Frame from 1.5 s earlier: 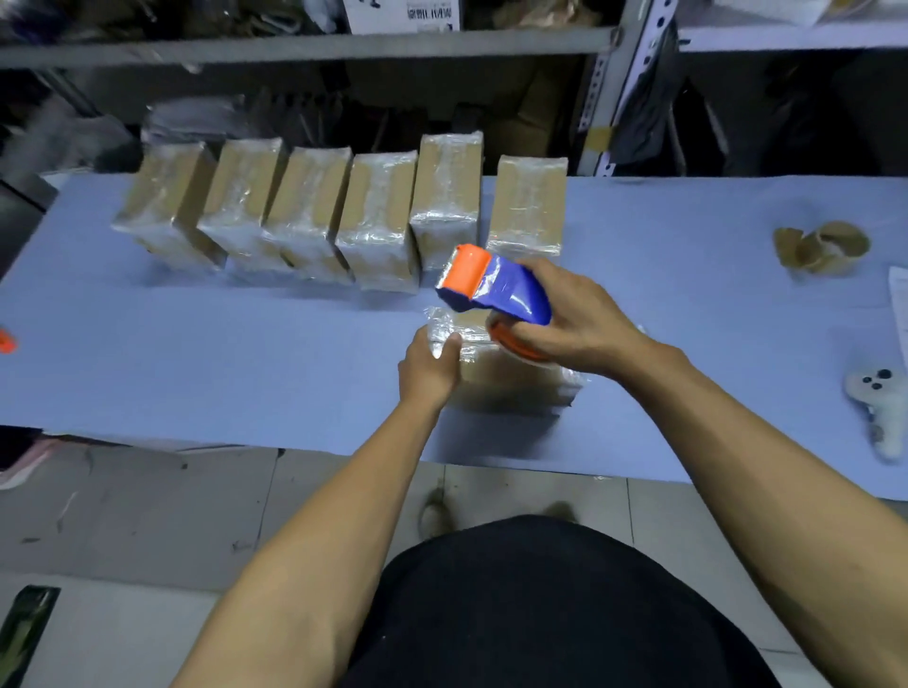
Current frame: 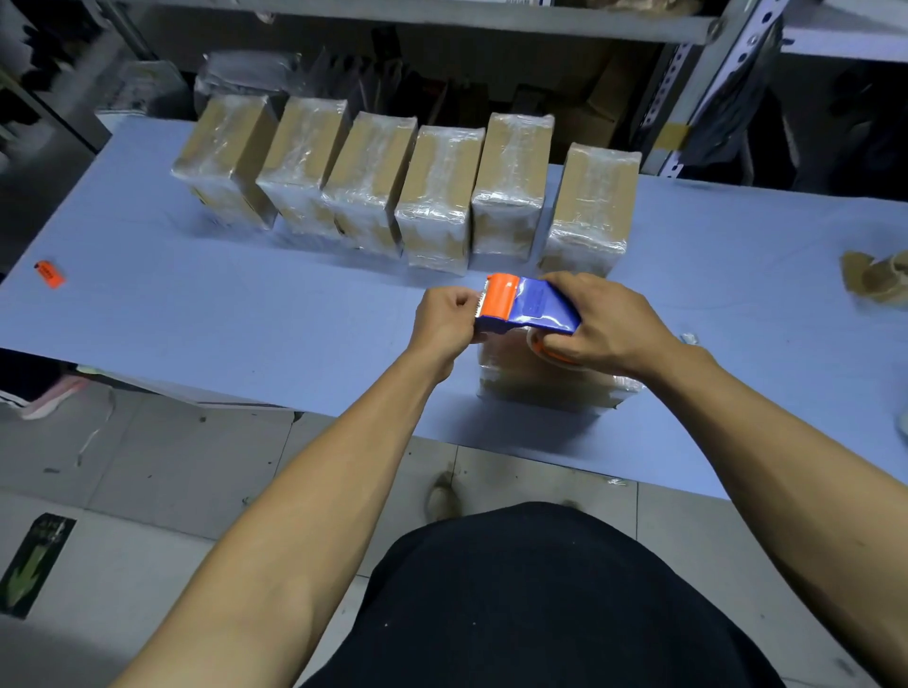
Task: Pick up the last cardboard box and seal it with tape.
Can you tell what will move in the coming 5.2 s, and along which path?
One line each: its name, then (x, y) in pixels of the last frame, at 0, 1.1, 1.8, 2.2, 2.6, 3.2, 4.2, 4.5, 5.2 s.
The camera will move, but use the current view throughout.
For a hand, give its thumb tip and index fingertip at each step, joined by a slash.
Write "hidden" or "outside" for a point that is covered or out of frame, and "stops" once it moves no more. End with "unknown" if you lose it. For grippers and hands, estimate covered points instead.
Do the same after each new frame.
taped cardboard box: (553, 373) (553, 373) (569, 358) (580, 345) (586, 342) (601, 342) (593, 339) (623, 393) (627, 393)
orange and blue tape dispenser: (528, 309) (567, 315) (623, 329) (704, 349) (708, 345) (766, 372) (711, 357) (738, 313) (734, 277)
left hand: (482, 297)/(489, 307) (464, 320)/(477, 336) (506, 305)/(513, 314) (506, 303)/(513, 323) (596, 314)/(582, 289) (621, 323)/(592, 302) (620, 321)/(584, 317) (601, 324)/(583, 329) (641, 261)/(648, 276)
right hand: (538, 331)/(541, 287) (560, 339)/(571, 297) (618, 353)/(610, 298) (687, 379)/(693, 323) (685, 375)/(690, 322) (735, 406)/(738, 358) (693, 369)/(687, 346) (714, 347)/(735, 320) (698, 315)/(727, 263)

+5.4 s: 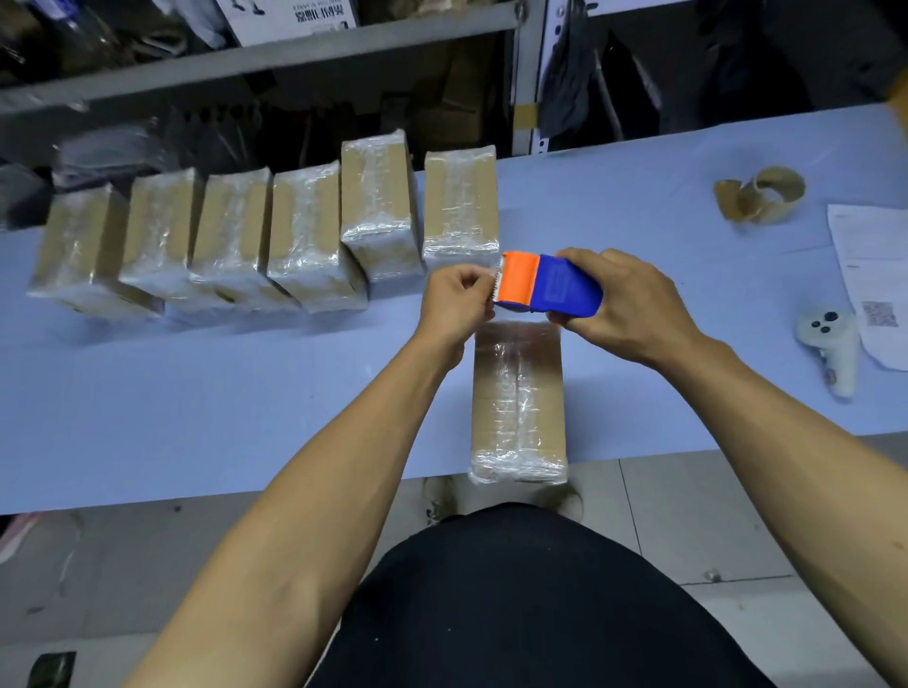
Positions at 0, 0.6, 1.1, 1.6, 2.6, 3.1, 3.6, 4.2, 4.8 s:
taped cardboard box: (518, 400) (509, 399) (510, 399) (515, 398) (497, 343) (496, 344) (463, 353) (465, 353) (479, 375)
orange and blue tape dispenser: (549, 285) (584, 325) (643, 344) (601, 320) (586, 331) stops
left hand: (490, 277)/(502, 288) (480, 325)/(468, 342) (514, 311)/(513, 333) (518, 308)/(506, 324) (466, 295)/(463, 281) (486, 283)/(488, 274) (396, 312)/(405, 337) (427, 345)/(395, 355) (470, 342)/(451, 332)
right hand: (555, 315)/(558, 262) (589, 355)/(596, 304) (650, 371)/(649, 329) (612, 360)/(624, 297) (527, 290)/(531, 306) (522, 268)/(522, 269) (509, 345)/(525, 337) (514, 333)/(531, 317) (513, 323)/(514, 312)

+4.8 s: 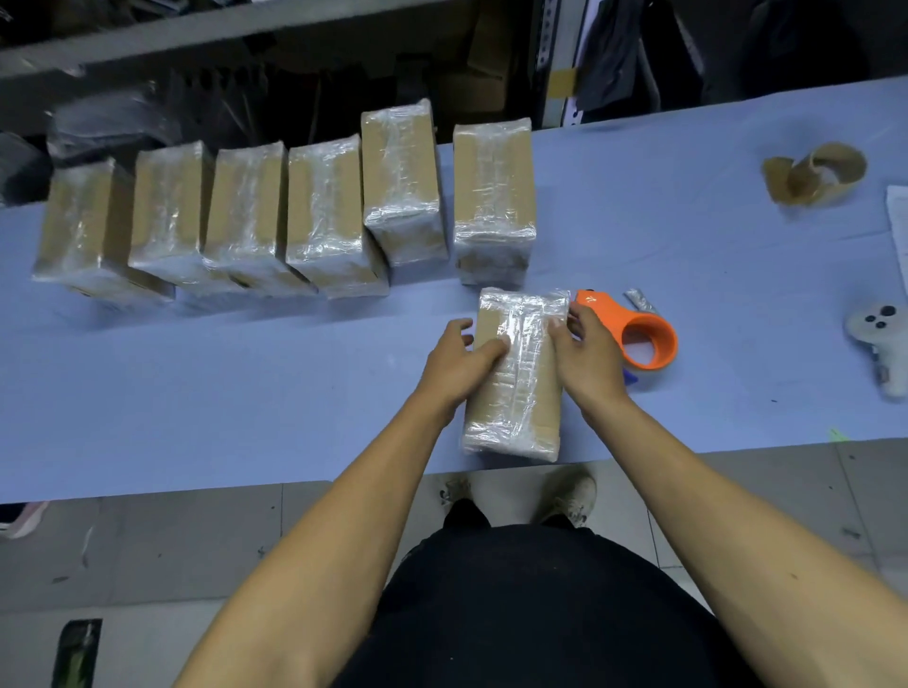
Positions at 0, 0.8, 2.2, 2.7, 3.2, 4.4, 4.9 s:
orange and blue tape dispenser: (631, 333) (622, 279) (566, 266) (609, 294) (612, 307) (618, 303) (615, 318)
left hand: (508, 339)/(484, 326) (513, 329)/(478, 293) (495, 252)/(511, 268) (452, 285)/(454, 295) (469, 270)/(476, 309) (499, 298)/(491, 313) (484, 310)/(493, 313)
right hand: (554, 319)/(552, 305) (600, 312)/(637, 281) (555, 298)/(579, 249) (613, 323)/(626, 290) (612, 337)/(625, 304) (601, 348)/(611, 290) (548, 301)/(540, 307)

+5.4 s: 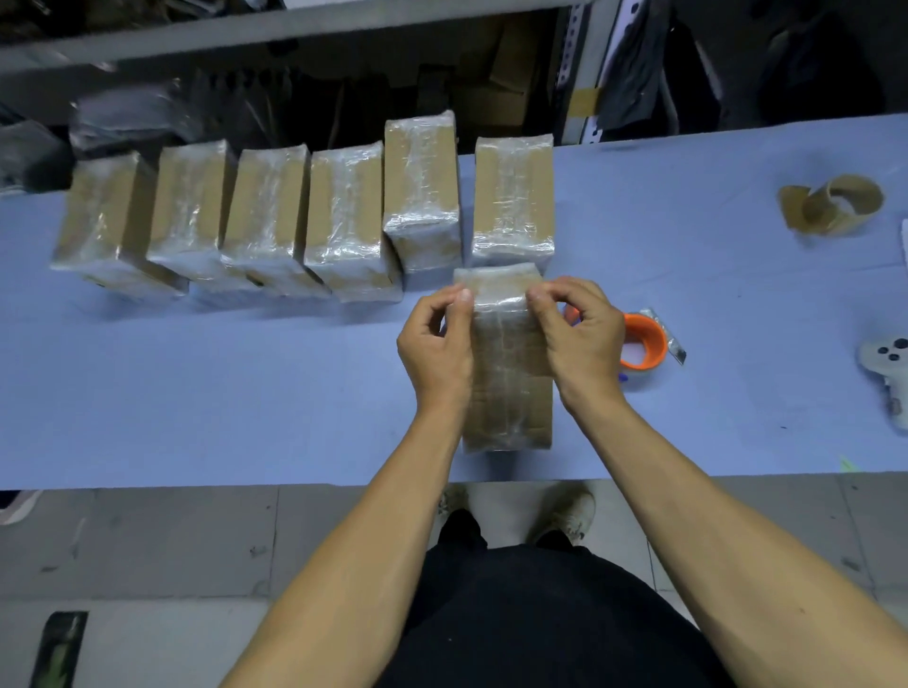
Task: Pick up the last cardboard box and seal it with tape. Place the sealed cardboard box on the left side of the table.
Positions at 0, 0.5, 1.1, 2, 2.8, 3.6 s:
taped cardboard box: (505, 360) (508, 363) (497, 354) (527, 370) (681, 184) (663, 169)
left hand: (463, 291)/(467, 294) (459, 290)/(445, 285) (474, 295)/(449, 282) (524, 385)/(517, 341) (654, 189)/(649, 192) (639, 180)/(609, 166)
right hand: (535, 292)/(534, 291) (533, 290)/(548, 260) (524, 303)/(525, 286) (555, 367)/(569, 338) (696, 209)/(698, 190) (664, 190)/(660, 182)

